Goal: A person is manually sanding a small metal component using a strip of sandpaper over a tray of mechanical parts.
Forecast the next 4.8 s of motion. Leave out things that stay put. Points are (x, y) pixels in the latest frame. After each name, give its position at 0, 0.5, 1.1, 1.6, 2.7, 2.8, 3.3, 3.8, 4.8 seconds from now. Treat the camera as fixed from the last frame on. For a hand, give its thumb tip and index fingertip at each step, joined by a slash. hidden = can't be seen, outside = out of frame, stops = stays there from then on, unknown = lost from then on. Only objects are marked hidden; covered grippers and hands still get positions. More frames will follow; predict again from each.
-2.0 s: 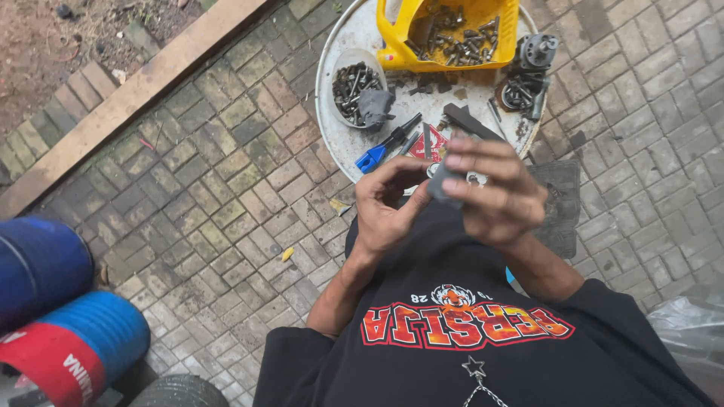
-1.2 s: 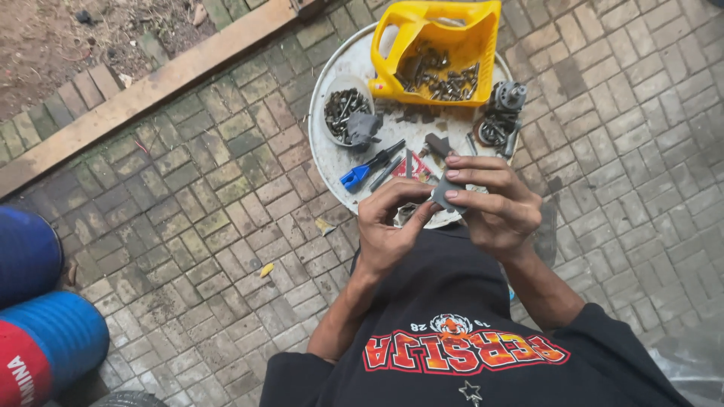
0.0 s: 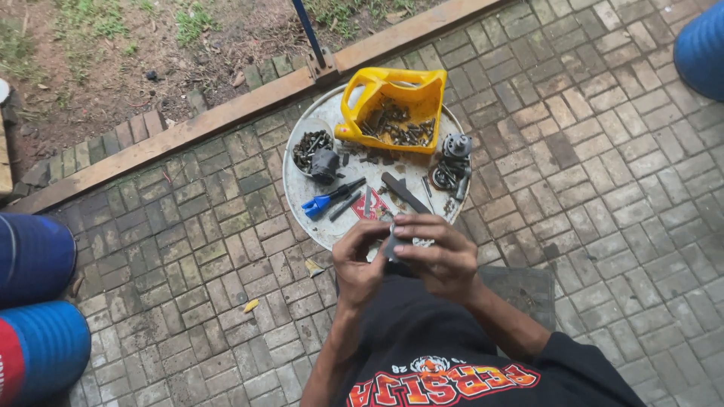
small silver bolt: (390, 230) hidden hidden (395, 218) (384, 210) stops
folded grey sandpaper strip: (395, 245) (396, 232) (404, 222) (402, 228) (393, 211) (389, 223) (390, 221) (387, 222) (396, 218)
left hand: (397, 234)/(396, 225) (397, 229)/(397, 218) (397, 225)/(398, 217) (392, 218)/(394, 213) (381, 211)/(383, 205) (384, 211)/(383, 205) (388, 213)/(388, 208) (383, 213)/(386, 210) (378, 214)/(390, 210)
right hand: (400, 253)/(394, 252) (399, 243)/(395, 243) (410, 228)/(405, 229) (401, 233)/(399, 239) (390, 219)/(389, 224) (390, 235)/(385, 242) (390, 231)/(385, 240) (390, 235)/(385, 245) (399, 232)/(393, 240)

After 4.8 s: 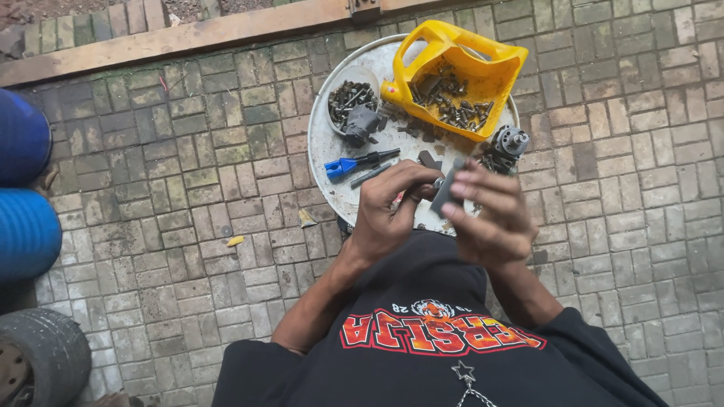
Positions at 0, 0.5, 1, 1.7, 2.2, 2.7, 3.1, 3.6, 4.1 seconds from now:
small silver bolt: (439, 182) (435, 181) (434, 180) (428, 185) (427, 187) (428, 187) (425, 185) (431, 183) (425, 190)
folded grey sandpaper strip: (449, 189) (448, 183) (449, 178) (443, 177) (439, 177) (441, 178) (431, 190) (444, 185) (426, 199)
left hand: (431, 179)/(447, 178) (428, 180)/(442, 178) (430, 182)/(438, 180) (424, 184)/(430, 184) (425, 186)/(431, 181) stops
right hand: (447, 205)/(439, 211) (445, 193)/(438, 199) (449, 184)/(442, 189) (444, 186)/(438, 192) (446, 185)/(433, 192) (443, 184)/(435, 192) (439, 209)/(425, 214) (447, 190)/(441, 196) (434, 212)/(423, 219)

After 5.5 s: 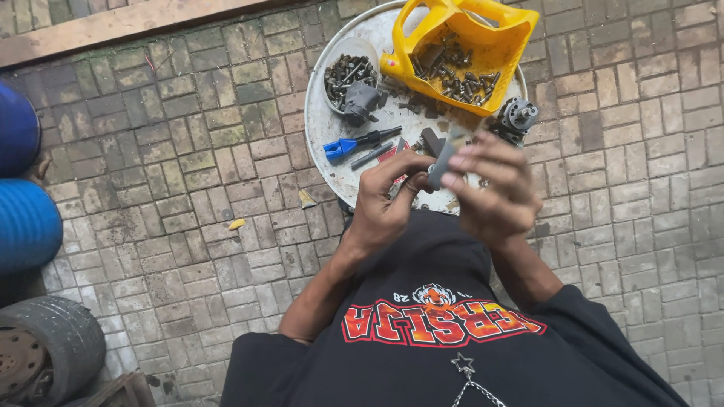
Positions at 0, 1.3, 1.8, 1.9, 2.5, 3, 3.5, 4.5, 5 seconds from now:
small silver bolt: (432, 171) (434, 172) (434, 170) (435, 170) (438, 169) (437, 172) (443, 179) (435, 164) (403, 158)
folded grey sandpaper strip: (442, 162) (462, 152) (459, 163) (456, 163) (449, 161) (448, 168) (463, 170) (441, 169) (462, 152)
left hand: (429, 170)/(444, 168) (435, 179)/(433, 164) (433, 177)/(433, 162) (434, 178)/(433, 165) (436, 178)/(437, 168) (438, 181)/(436, 167) (435, 183)/(442, 175) (430, 170)/(436, 162) (400, 163)/(401, 152)
right hand: (450, 175)/(438, 181) (467, 165)/(459, 162) (474, 158)/(483, 148) (463, 160)/(476, 149) (448, 160)/(455, 164) (446, 174)/(444, 186) (455, 173)/(454, 185) (437, 177)/(437, 189) (473, 135)/(473, 128)

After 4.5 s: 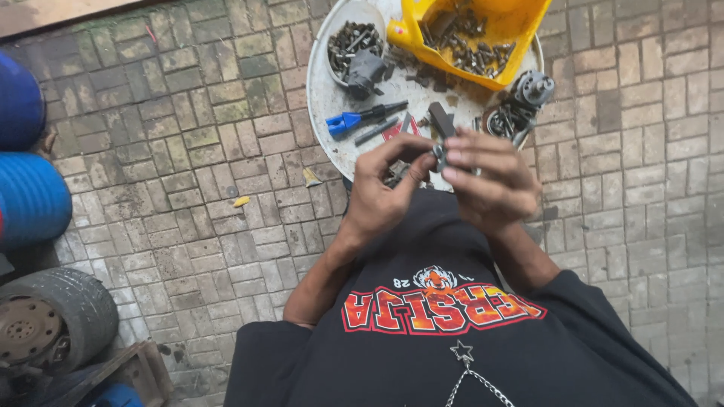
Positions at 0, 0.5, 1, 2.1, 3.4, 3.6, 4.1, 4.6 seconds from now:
small silver bolt: (439, 151) (406, 144) (423, 140) (426, 153) (422, 141) (423, 138) (425, 137) (421, 141)
folded grey sandpaper strip: (446, 156) (469, 138) (458, 141) (447, 153) (455, 147) (448, 146) (445, 138) (456, 137)
left hand: (434, 158)/(441, 149) (403, 148)/(404, 137) (417, 142)/(424, 137) (422, 154)/(428, 146) (420, 149)/(416, 134) (424, 150)/(415, 135) (427, 146)/(418, 125) (434, 158)/(421, 139)
right hand: (441, 165)/(440, 177) (482, 119)/(482, 111) (445, 133)/(446, 129) (435, 156)/(427, 158) (455, 147)/(453, 139) (440, 147)/(437, 137) (448, 144)/(445, 137) (448, 133)/(448, 127)

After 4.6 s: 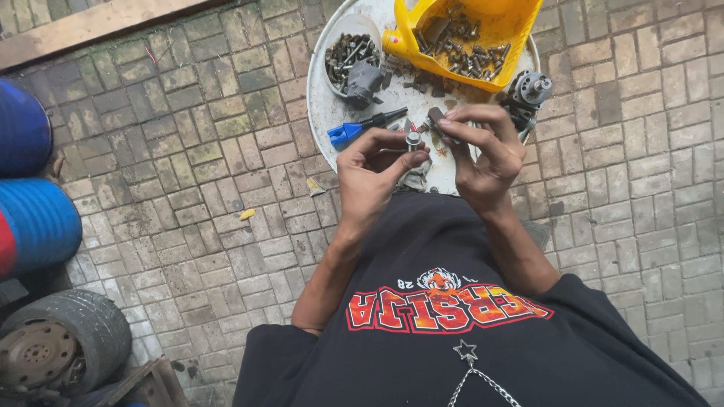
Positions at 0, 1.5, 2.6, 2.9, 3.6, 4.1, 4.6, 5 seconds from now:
small silver bolt: (414, 139) (424, 145) (426, 153) (423, 151) (427, 156) (430, 161) (433, 164) (428, 160)
folded grey sandpaper strip: (448, 132) (435, 151) (439, 145) (439, 138) (444, 141) (458, 143) (449, 150) (443, 161)
left hand: (428, 155)/(414, 137) (426, 154)/(419, 142) (425, 160)/(419, 148) (424, 160)/(417, 149) (431, 167)/(421, 152) (432, 172)/(425, 157) (436, 175)/(428, 160) (433, 172)/(421, 157)
right hand: (440, 130)/(439, 123) (432, 155)/(427, 167) (446, 152)/(434, 165) (446, 147)/(433, 158) (450, 150)/(438, 160) (459, 152)/(455, 162) (452, 158)/(444, 168) (456, 174)/(436, 184)

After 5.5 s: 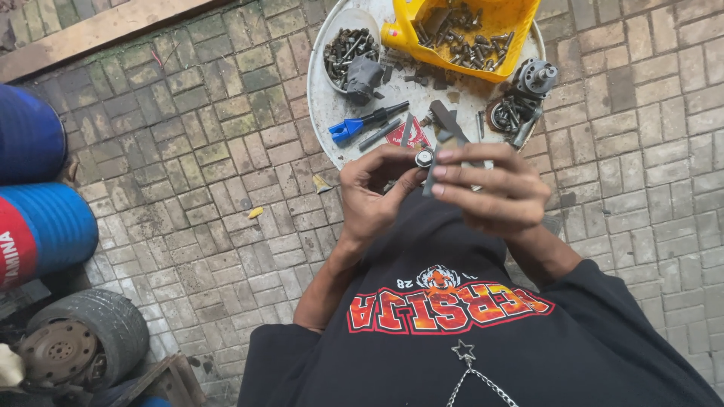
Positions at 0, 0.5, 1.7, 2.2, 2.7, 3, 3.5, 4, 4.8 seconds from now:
folded grey sandpaper strip: (432, 172) (431, 174) (437, 156) (432, 165) (429, 176) (431, 171) (428, 174) (434, 172) (433, 169)
right hand: (458, 212)/(431, 195) (450, 193)/(428, 199) (450, 166)/(432, 178) (443, 174)/(426, 188) (447, 195)/(425, 201) (464, 220)/(430, 194) (445, 190)/(422, 199) (444, 200)/(423, 199) (446, 180)/(428, 190)

